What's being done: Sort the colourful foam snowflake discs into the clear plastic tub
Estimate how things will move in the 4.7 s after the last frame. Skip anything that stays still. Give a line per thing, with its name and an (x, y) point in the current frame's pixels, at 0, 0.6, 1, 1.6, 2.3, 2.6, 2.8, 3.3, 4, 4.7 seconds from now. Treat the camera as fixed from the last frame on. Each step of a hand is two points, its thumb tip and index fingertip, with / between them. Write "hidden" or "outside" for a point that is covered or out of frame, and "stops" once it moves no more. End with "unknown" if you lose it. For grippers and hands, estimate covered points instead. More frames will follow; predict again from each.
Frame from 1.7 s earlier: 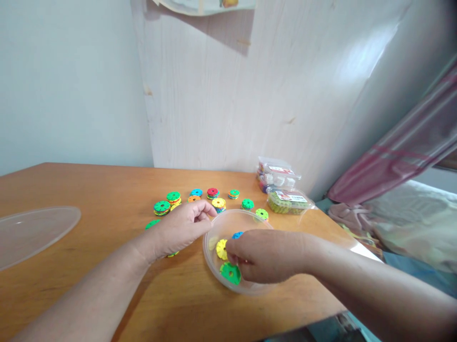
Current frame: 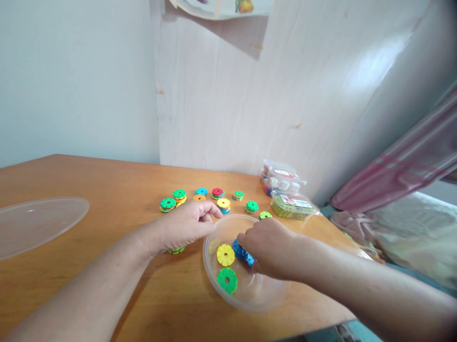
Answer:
blue snowflake disc: (244, 253) (250, 262) (255, 264) (249, 277) (249, 277) (249, 277) (249, 277) (249, 277) (251, 273) (252, 268)
blue snowflake disc: hidden hidden (258, 270) (249, 281) stops
right hand: (255, 265)/(252, 251) (255, 263)/(253, 261) (260, 262)/(249, 256) (244, 237)/(247, 241) (247, 234)/(244, 234) (246, 257)/(245, 259) (248, 268)/(250, 270) (243, 267)/(242, 271) (258, 277)/(246, 268) (253, 249)/(249, 241)

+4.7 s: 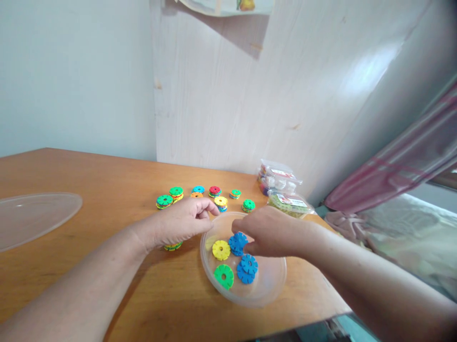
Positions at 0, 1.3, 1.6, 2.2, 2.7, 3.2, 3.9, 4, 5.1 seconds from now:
blue snowflake disc: (248, 265) (249, 264) (247, 267) (247, 256) (226, 222) (227, 222) hidden hidden hidden
blue snowflake disc: (246, 274) (246, 274) (246, 274) (246, 274) (246, 274) (246, 274) (246, 274) (246, 274) (244, 256)
left hand: (216, 225)/(218, 220) (215, 225)/(218, 219) (215, 225)/(219, 220) (214, 226)/(219, 220) (225, 216)/(221, 223) (223, 215)/(219, 224) (218, 215)/(220, 215) (219, 216)/(221, 215) (220, 222)/(224, 221)
right hand: (249, 246)/(246, 238) (262, 260)/(263, 261) (257, 267)/(260, 265) (260, 258)/(263, 261) (240, 220)/(246, 230) (231, 230)/(226, 217) (247, 249)/(238, 235) (247, 245)/(239, 231) (252, 254)/(261, 257)

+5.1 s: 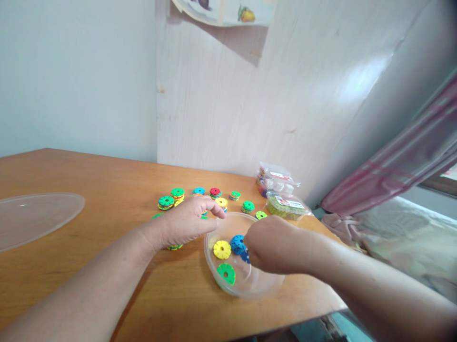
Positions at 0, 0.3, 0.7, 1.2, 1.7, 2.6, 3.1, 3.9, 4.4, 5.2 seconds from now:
blue snowflake disc: (246, 255) (232, 228) (227, 225) hidden hidden (176, 235) stops
green snowflake disc: hidden hidden hidden hidden hidden (202, 222) (202, 222) (204, 219) (202, 227) (199, 240)
left hand: (222, 222)/(226, 221) (228, 221)/(227, 225) (226, 216)/(221, 227) (221, 213)/(223, 214) (220, 218)/(223, 219) (211, 204)/(212, 203) (203, 197)/(199, 197) (205, 230)/(206, 222) unknown
right hand: (253, 253)/(261, 256) (242, 224)/(251, 238) (230, 232)/(228, 218) (246, 244)/(241, 231) (256, 244)/(260, 247) (274, 206)/(266, 205) (271, 210)/(269, 212) (262, 212)/(262, 220) (261, 213)/(261, 221) (272, 207)/(271, 214)

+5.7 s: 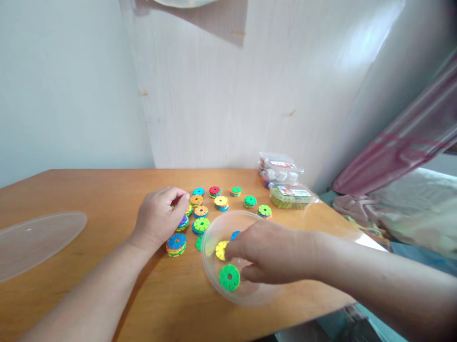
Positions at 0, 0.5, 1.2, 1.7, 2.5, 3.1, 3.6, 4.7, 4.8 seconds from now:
green snowflake disc: (229, 277) (230, 278) (253, 272) (251, 281) stops
lime snowflake disc: hidden hidden (231, 277) (231, 277) (228, 275) (225, 270) stops
left hand: (187, 197)/(185, 202) (187, 198)/(185, 202) (186, 197)/(184, 201) (185, 197)/(184, 201) (184, 197)/(182, 201) (185, 196)/(182, 201) (184, 197)/(183, 200) (174, 192)/(175, 198) (173, 192)/(175, 198)
right hand: (246, 273)/(237, 268) (242, 285)/(228, 275) (261, 277)/(258, 267) (252, 276)/(254, 275) (241, 284)/(242, 269) (240, 271)/(246, 266) (251, 274)/(247, 269) (203, 235)/(198, 219) (203, 238)/(199, 220)

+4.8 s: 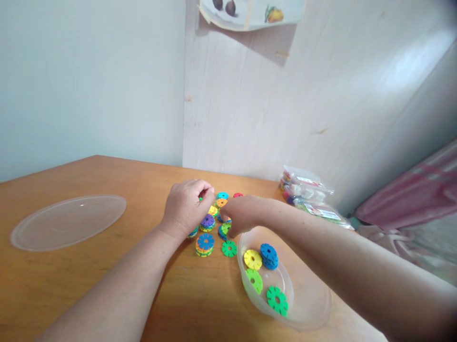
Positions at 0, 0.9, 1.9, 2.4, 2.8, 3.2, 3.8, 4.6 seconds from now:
lime snowflake disc: (226, 228) (262, 264) (255, 281) stops
green snowflake disc: hidden (228, 229) (228, 229) (225, 230) (225, 230) (225, 231) (229, 228) (235, 249)
right hand: (231, 241)/(225, 223) (278, 278)/(268, 265) (244, 225)/(237, 220) (230, 244)/(228, 223) (230, 241)/(229, 225) (231, 240)/(229, 224) (232, 229)/(230, 218) (249, 221)/(250, 223)

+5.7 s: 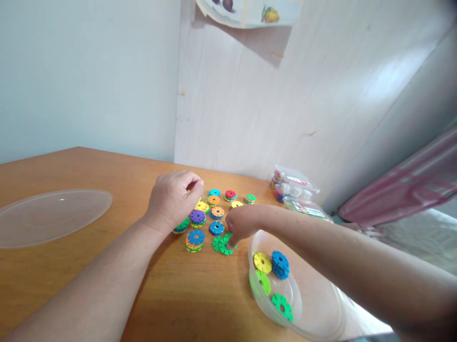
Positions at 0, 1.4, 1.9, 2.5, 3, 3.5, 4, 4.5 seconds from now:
green snowflake disc: (226, 245) (234, 247) (227, 249) (224, 250) (279, 268) (283, 303) stops
left hand: (200, 183)/(198, 189) (199, 184)/(194, 187) (201, 186)/(198, 190) (203, 187)/(201, 191) (212, 195)/(207, 198) (211, 194)/(206, 196) (209, 192)/(206, 196) (211, 194)/(210, 198)
right hand: (231, 257)/(237, 237) (290, 264)/(293, 268) (227, 250)/(231, 238) (225, 257)/(228, 242) (294, 260)/(296, 263) (293, 282)/(302, 283) (237, 237)/(235, 236) (227, 250)/(224, 248)

